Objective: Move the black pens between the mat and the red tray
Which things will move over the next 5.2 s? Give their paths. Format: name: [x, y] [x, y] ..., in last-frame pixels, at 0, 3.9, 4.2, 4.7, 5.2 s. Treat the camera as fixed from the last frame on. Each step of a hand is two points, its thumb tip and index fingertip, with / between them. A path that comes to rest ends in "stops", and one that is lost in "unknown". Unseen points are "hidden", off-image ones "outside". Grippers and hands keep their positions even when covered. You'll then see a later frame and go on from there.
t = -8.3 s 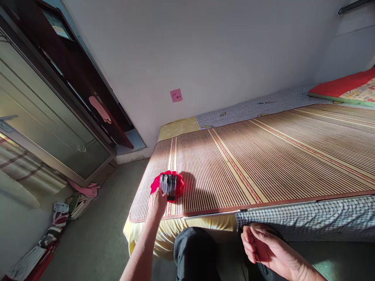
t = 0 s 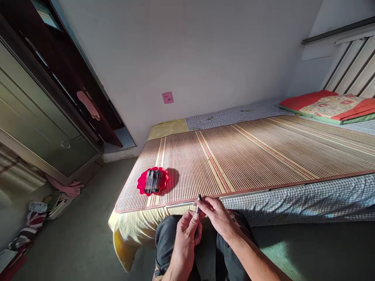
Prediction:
black pen: [197, 211] [179, 193] [181, 169] [181, 175] [183, 175]
left hand: [199, 212]/[199, 222] [178, 186]/[180, 190] [184, 164]/[181, 170] [185, 173]/[184, 177] [186, 173]/[187, 177]
right hand: [198, 199]/[196, 209] [180, 161]/[180, 164] [183, 161]/[183, 168] [181, 164]/[182, 170] [183, 165]/[184, 169]

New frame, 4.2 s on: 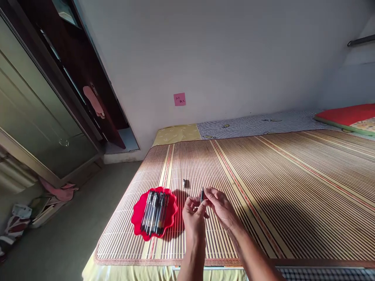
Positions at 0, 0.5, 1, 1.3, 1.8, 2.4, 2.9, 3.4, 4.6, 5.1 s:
black pen: [201, 203] [199, 210] [202, 211] [206, 210] [206, 210] [208, 214] [211, 224] [217, 222] [197, 207] [199, 209]
thin pen refill: hidden hidden hidden hidden hidden hidden hidden [232, 192] [213, 199] [209, 200]
left hand: [208, 197]/[200, 203] [203, 207]/[202, 211] [206, 207]/[206, 213] [208, 205]/[212, 214] [212, 209]/[207, 219] [213, 210]/[207, 219] [212, 209]/[216, 222] [227, 221]/[221, 232] [211, 208]/[209, 216] [207, 206]/[208, 215]
right hand: [205, 189]/[201, 197] [201, 194]/[200, 202] [204, 195]/[203, 200] [208, 194]/[204, 199] [207, 196]/[204, 202] [208, 199]/[207, 202] [212, 194]/[208, 196] [238, 177]/[236, 179] [219, 186]/[214, 187] [210, 186]/[209, 189]

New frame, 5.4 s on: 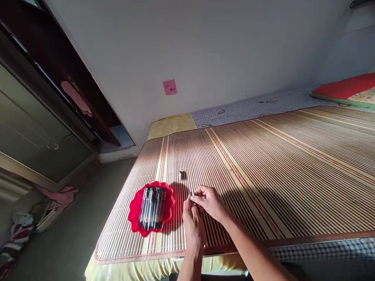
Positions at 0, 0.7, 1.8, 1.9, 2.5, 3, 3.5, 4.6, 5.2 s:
left hand: [194, 201]/[199, 199] [188, 207]/[185, 194] [192, 209]/[188, 196] [192, 209]/[187, 195] [191, 207]/[189, 197] [192, 211]/[188, 196] stops
right hand: [190, 197]/[195, 198] [185, 185]/[187, 187] [187, 192]/[183, 188] [186, 192]/[183, 187] [191, 196]/[184, 190] [188, 195]/[182, 189] [189, 194]/[183, 190] [197, 201]/[189, 195] [195, 198]/[187, 196]

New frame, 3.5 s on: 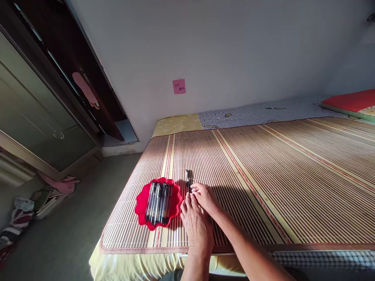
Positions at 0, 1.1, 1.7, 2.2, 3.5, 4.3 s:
left hand: [200, 209]/[193, 194] [199, 207]/[193, 194] [199, 208]/[192, 193] [197, 209]/[191, 194] [153, 223]/[149, 228] unknown
right hand: [195, 192]/[188, 188] [203, 200]/[195, 193] [201, 196]/[193, 194] [196, 197]/[188, 193] [242, 167]/[241, 174] [244, 164]/[243, 171]

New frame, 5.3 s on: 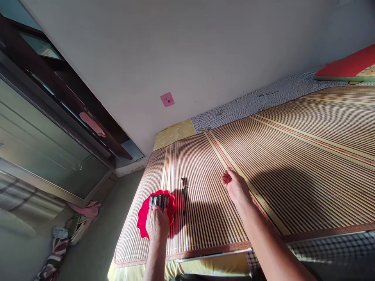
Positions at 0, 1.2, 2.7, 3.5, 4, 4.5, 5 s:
black pen: [158, 203] hidden [201, 209] [200, 208] [189, 201] [192, 201] [196, 198]
pen cap: hidden hidden [192, 174] [188, 181] stops
right hand: [225, 166]/[227, 171] [222, 167]/[224, 172] [191, 174]/[190, 172] [192, 183]/[183, 179] [189, 180]/[186, 175] [188, 186]/[193, 189] [193, 186]/[194, 189]

